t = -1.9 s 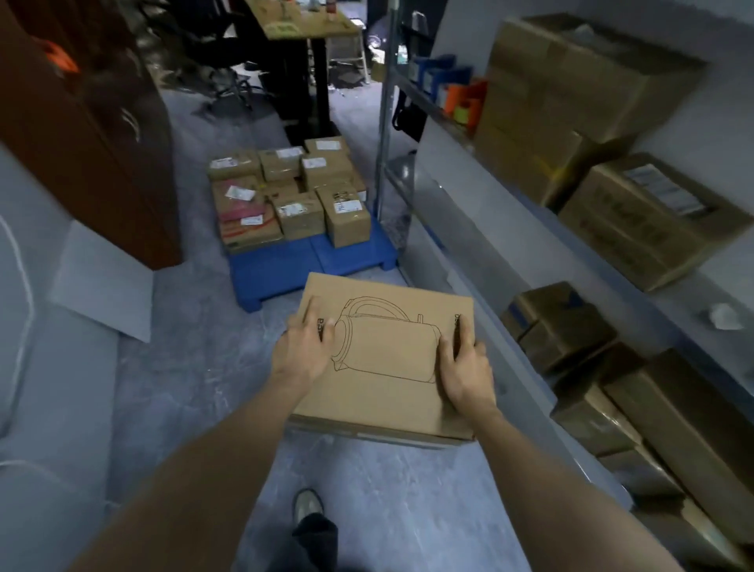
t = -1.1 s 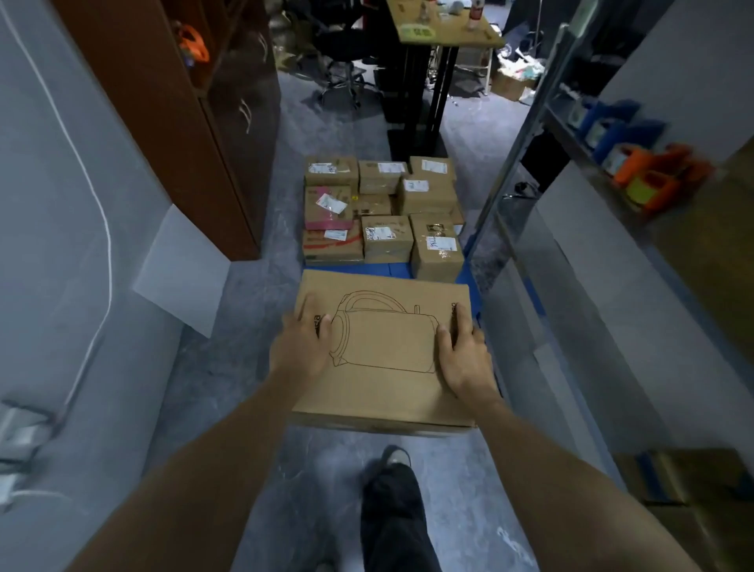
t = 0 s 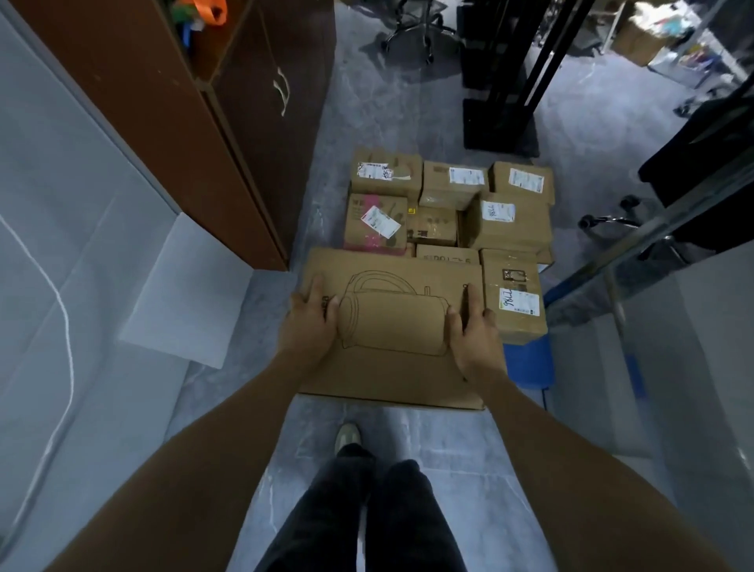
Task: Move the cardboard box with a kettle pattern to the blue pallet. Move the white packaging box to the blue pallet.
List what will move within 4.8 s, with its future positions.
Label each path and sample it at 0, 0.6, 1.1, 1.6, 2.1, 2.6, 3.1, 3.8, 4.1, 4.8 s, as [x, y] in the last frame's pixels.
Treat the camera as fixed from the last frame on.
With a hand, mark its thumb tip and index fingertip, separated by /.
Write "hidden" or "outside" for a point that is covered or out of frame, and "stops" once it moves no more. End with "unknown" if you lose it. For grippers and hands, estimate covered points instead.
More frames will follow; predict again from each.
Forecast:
left hand: [334, 297]/[315, 274] [348, 305]/[336, 291] [353, 311]/[343, 298] [353, 301]/[342, 288] [355, 299]/[344, 285] [373, 263]/[361, 243] [432, 217]/[424, 195] [678, 381]/[698, 337] outside unknown
right hand: [454, 306]/[473, 281] [420, 308]/[432, 293] [413, 314]/[424, 302] [412, 305]/[422, 293] [412, 302]/[425, 290] [448, 266]/[466, 251] [541, 249]/[568, 235] outside outside unknown

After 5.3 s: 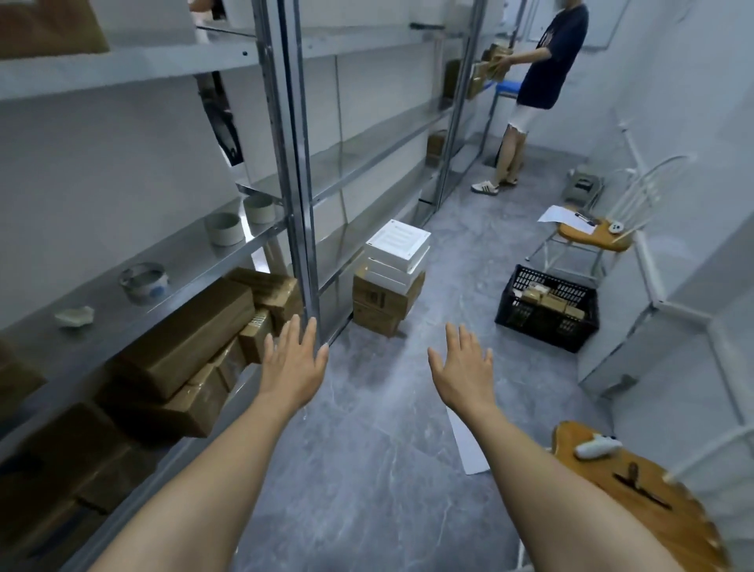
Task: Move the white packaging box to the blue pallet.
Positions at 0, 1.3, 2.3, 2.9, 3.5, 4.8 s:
white Huawei router box: [398, 241] [398, 241] [398, 241] [398, 241] [399, 241] [401, 210]
left hand: [323, 341]/[310, 313] [435, 215]/[423, 204] [421, 179]/[406, 175] [410, 208]/[394, 208] [392, 245]/[379, 246] [398, 213]/[384, 214]
right hand: [433, 346]/[450, 323] [505, 217]/[514, 209] [465, 164]/[463, 157] [436, 185]/[428, 182] [409, 224]/[402, 220] [409, 192]/[400, 187]

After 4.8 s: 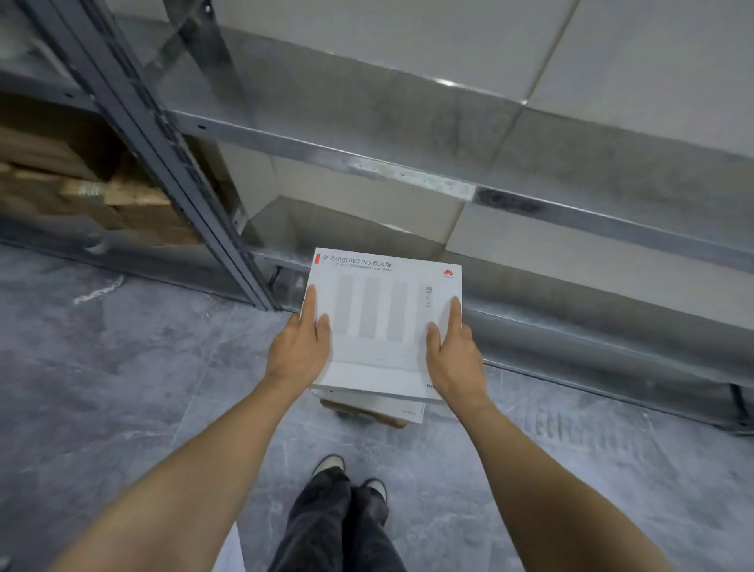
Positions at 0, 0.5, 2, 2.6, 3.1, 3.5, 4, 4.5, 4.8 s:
white Huawei router box: [381, 323] [270, 298] outside outside outside outside outside outside outside
left hand: [320, 314]/[307, 283] [183, 308]/[154, 274] outside outside outside outside outside outside outside
right hand: [434, 324]/[456, 298] [326, 281]/[351, 241] outside outside outside outside outside outside outside

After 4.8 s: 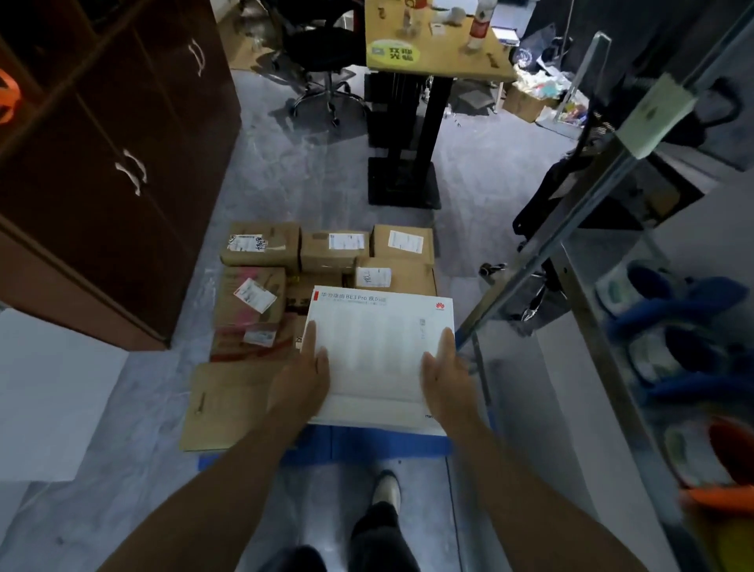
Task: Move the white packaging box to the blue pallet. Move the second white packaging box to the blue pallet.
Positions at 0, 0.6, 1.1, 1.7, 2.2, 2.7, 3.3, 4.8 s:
white Huawei router box: [377, 357] [392, 324] [385, 332] [386, 334] [388, 337] [388, 337] [388, 337] hidden
left hand: [323, 346]/[309, 317] [358, 320]/[347, 303] [357, 331]/[347, 316] [359, 336]/[349, 322] [365, 316]/[353, 300] [359, 258]/[349, 242] [356, 284]/[360, 252] unknown
right hand: [428, 352]/[448, 329] [424, 323]/[438, 308] [412, 330]/[423, 317] [411, 333]/[422, 320] [419, 315]/[430, 301] [447, 268]/[462, 250] [447, 338]/[481, 318] unknown

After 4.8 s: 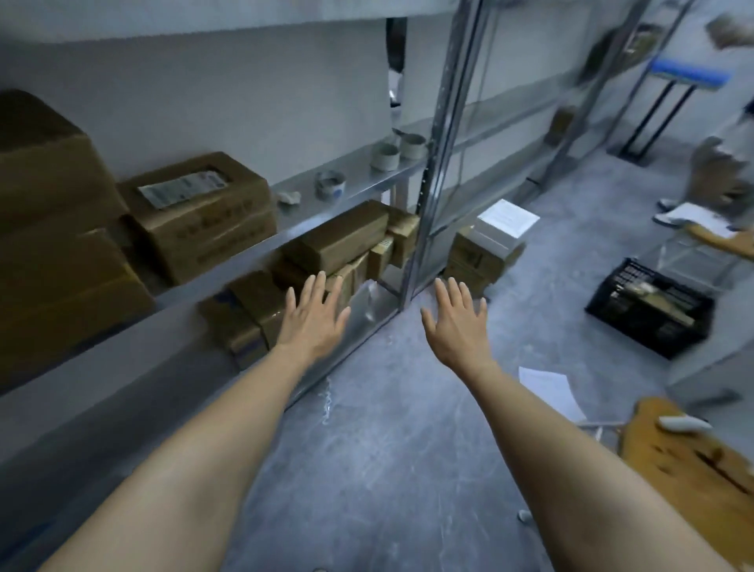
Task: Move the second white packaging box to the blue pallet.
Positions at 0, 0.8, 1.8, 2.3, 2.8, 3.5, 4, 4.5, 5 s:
left hand: [345, 305]/[336, 274] [509, 240]/[504, 216] [561, 165]/[558, 152] [561, 150]/[553, 138] [554, 147]/[543, 137] [526, 145]/[511, 140] [526, 179]/[511, 177] [505, 218]/[492, 217] [496, 225]/[484, 222]
right hand: [426, 305]/[439, 278] [596, 277]/[615, 264] [632, 183]/[647, 176] [630, 162]/[638, 155] [613, 149]/[617, 143] [565, 134]/[560, 128] [547, 160]/[538, 155] [522, 199]/[514, 196] [515, 210]/[508, 204]

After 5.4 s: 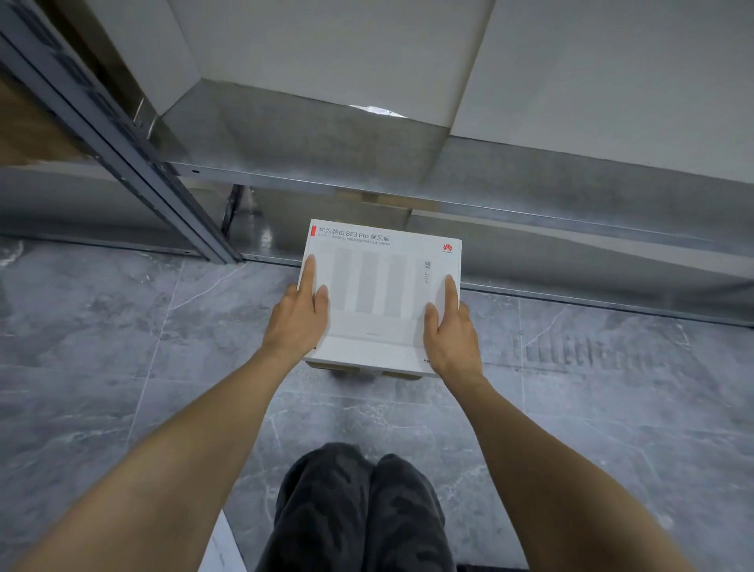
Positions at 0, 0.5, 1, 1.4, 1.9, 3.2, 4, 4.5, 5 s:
white Huawei router box: [379, 296] [329, 240] outside hidden hidden hidden hidden hidden hidden
left hand: [319, 286]/[306, 253] [211, 236]/[178, 177] outside unknown
right hand: [432, 302]/[453, 276] [431, 233]/[456, 180] [193, 22]/outside unknown

